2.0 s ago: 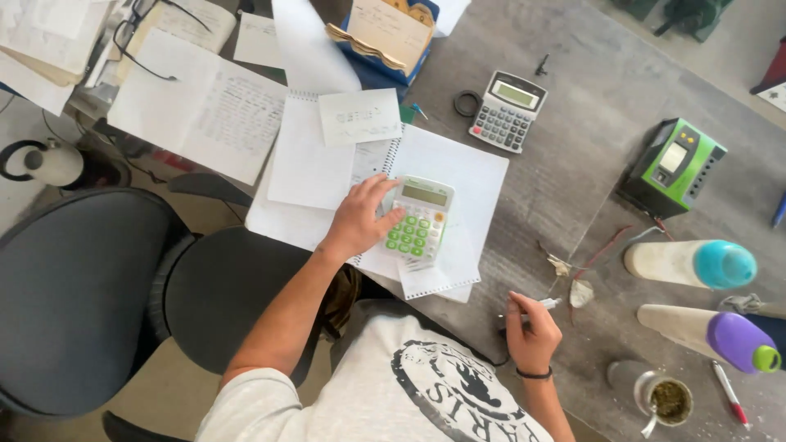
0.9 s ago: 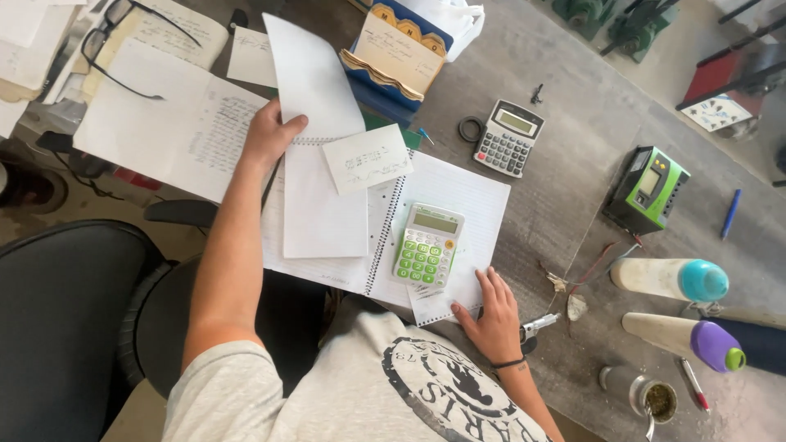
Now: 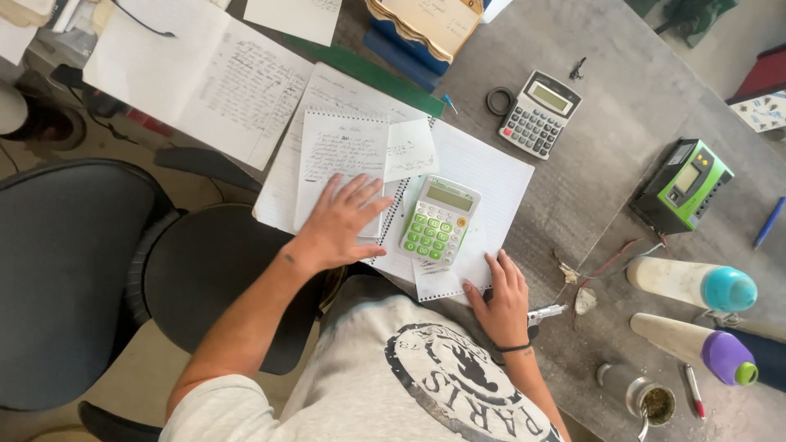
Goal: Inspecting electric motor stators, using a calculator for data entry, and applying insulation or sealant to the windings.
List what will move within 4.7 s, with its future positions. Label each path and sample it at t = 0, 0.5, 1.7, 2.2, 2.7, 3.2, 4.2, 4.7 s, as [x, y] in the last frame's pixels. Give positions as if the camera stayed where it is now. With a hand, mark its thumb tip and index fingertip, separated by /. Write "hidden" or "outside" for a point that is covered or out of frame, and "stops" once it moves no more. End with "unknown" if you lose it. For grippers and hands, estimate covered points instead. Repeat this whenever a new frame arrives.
white and green calculator: [438, 221] [438, 221] [320, 151] stops
large spiral notebook: [399, 196] [395, 196] [284, 112] [313, 133] stops
small spiral notepad: [341, 172] [330, 173] [252, 80] [290, 147] stops
handwritten index card: [410, 149] [410, 149] [332, 80] [345, 100] stops
torn notepad sheet: [450, 273] [450, 273] [327, 203] [322, 216] stops
micrometer: [542, 316] [542, 316] [542, 316] [542, 316] [542, 316] [525, 304] [451, 260] [440, 201]
red wire with white insulation lump: [586, 295] [586, 295] [586, 295] [586, 295] [586, 295] [586, 295] [589, 289] [521, 323]
left hand: [382, 252]/[389, 202] [296, 203]/[275, 167] [187, 97]/[158, 70] [471, 303]/[484, 292] [498, 311]/[515, 288] [493, 292]/[490, 268] [446, 267]/[445, 257] [433, 215]/[407, 170]
right hand: [466, 286]/[488, 256] [481, 280]/[498, 252] [400, 234]/[410, 192] [516, 313]/[544, 290] [562, 325]/[570, 308] [547, 301]/[550, 293] [577, 296]/[608, 298] [526, 348]/[535, 345]

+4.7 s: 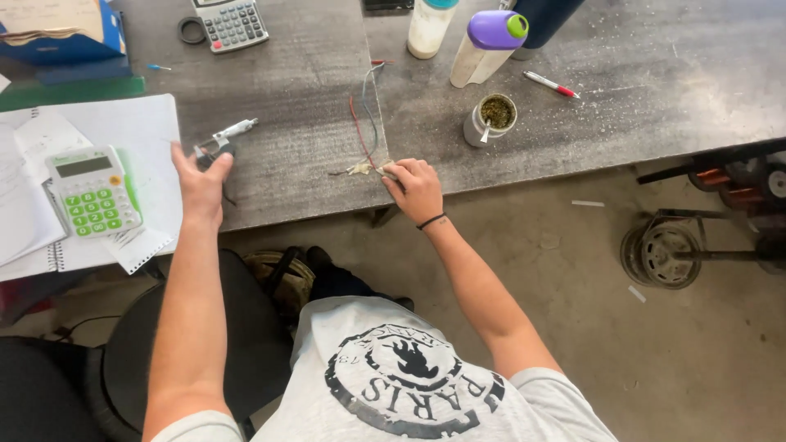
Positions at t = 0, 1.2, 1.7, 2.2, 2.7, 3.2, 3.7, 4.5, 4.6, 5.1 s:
red wire with white insulation lump: [382, 167] [402, 213] [541, 323] [616, 342] outside outside outside outside outside outside
blue wire with insulation scrap: [366, 141] [366, 158] [515, 251] [638, 329] [742, 394] outside hidden hidden hidden hidden
left hand: [227, 155]/[174, 143] [395, 217]/[397, 180] unknown
right hand: [383, 175]/[386, 166] [414, 236]/[412, 231] [553, 360]/[551, 355] [636, 365]/[631, 360] outside outside outside outside outside outside

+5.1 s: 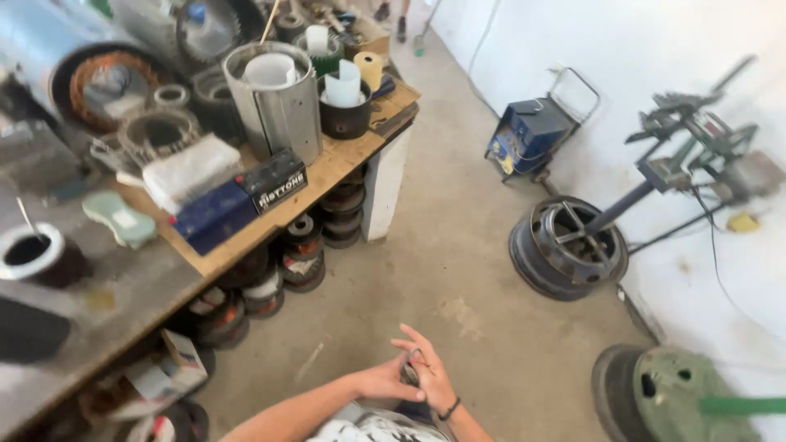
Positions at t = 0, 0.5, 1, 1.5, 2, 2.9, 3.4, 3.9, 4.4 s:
red wire with white insulation lump: [409, 372] [384, 391] outside outside hidden hidden hidden hidden hidden
left hand: [420, 394]/[420, 359] [400, 381]/[391, 371] outside outside unknown
right hand: [407, 354]/[400, 329] [375, 388]/[347, 397] outside outside unknown

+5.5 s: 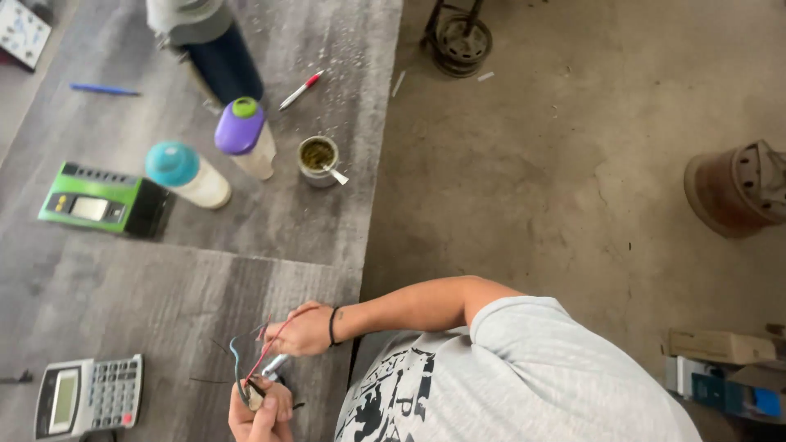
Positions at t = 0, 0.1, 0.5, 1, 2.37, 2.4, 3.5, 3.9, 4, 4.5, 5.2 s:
micrometer: [275, 365] [292, 351] hidden hidden hidden hidden hidden hidden hidden hidden hidden
red wire with white insulation lump: [254, 389] [289, 368] [487, 237] [594, 112] outside outside outside outside outside outside outside
blue wire with insulation scrap: [236, 356] [275, 323] [505, 211] [618, 91] hidden hidden outside outside outside outside outside
left hand: [271, 396]/[271, 386] [312, 374]/[311, 363] [508, 240]/[502, 249] [610, 112]/[601, 108] outside outside outside outside outside outside outside
right hand: [269, 351]/[266, 335] [298, 340]/[295, 324] [525, 249]/[505, 234] [642, 89]/[652, 62] outside outside outside outside outside outside outside

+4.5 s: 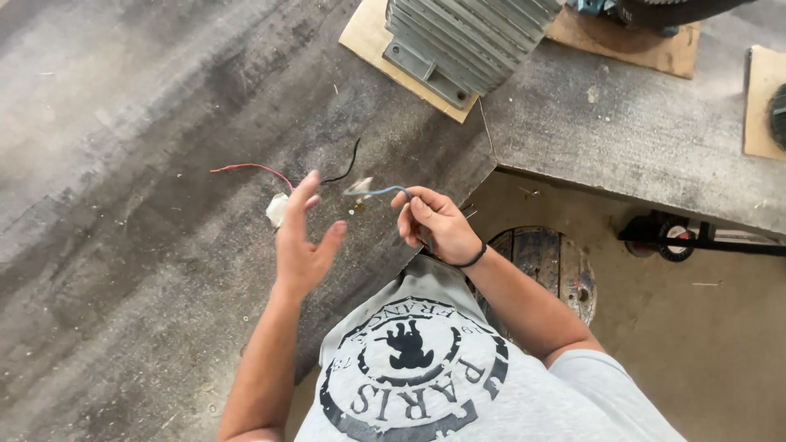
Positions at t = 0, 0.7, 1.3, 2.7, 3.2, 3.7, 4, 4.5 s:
red wire with white insulation lump: [279, 206] [279, 206] [296, 199] [234, 257] [337, 223] [432, 192] [565, 129] [538, 91]
blue wire with insulation scrap: [375, 190] [261, 214] hidden hidden [324, 211] [421, 179] [584, 107] [542, 74]
left hand: [337, 218]/[310, 177] [248, 223]/[254, 211] [278, 162]/[269, 164] [246, 253]/[231, 238] [342, 202]/[339, 205] [405, 183]/[421, 165] [421, 203]/[428, 203] [406, 186]/[412, 193]
right hand: [415, 195]/[396, 195] [371, 238]/[360, 225] [369, 229]/[362, 228] [367, 244]/[351, 225] [377, 271]/[349, 205] [436, 204]/[429, 180] [558, 136]/[559, 113] [543, 106]/[538, 83]

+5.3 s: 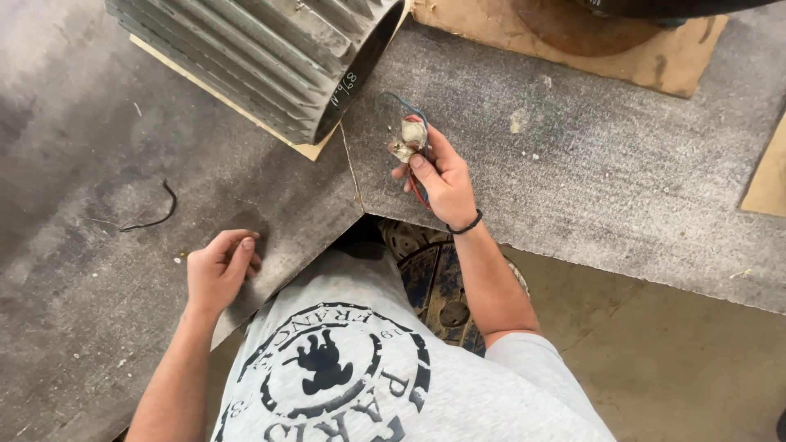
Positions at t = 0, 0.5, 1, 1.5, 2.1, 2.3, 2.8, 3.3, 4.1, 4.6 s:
red wire with white insulation lump: [413, 134] [392, 136] [396, 116] [396, 116] [396, 116] [396, 116] [396, 116] [396, 116] [259, 269] [102, 353]
blue wire with insulation scrap: [411, 110] [385, 117] [367, 120] [367, 120] [367, 120] [367, 120] [367, 120] [367, 120] [229, 264] [46, 371]
short black wire: [166, 215] [183, 219] [246, 231] [320, 232] [374, 72] hidden hidden hidden hidden hidden
left hand: [242, 237]/[249, 236] [173, 223]/[172, 219] [246, 258]/[255, 242] [309, 248]/[318, 241] [298, 242]/[300, 243] [300, 241]/[300, 241] [300, 238]/[301, 240] [297, 244]/[299, 246] [289, 285]/[251, 214] [119, 342]/[127, 331]
right hand: [416, 157]/[414, 120] [403, 156]/[405, 124] [340, 231]/[346, 206] [355, 236]/[350, 229] [382, 72]/[383, 66] [340, 75]/[341, 72] [340, 58]/[347, 43] [420, 130]/[437, 87] [268, 269]/[268, 260] [143, 362]/[149, 352]

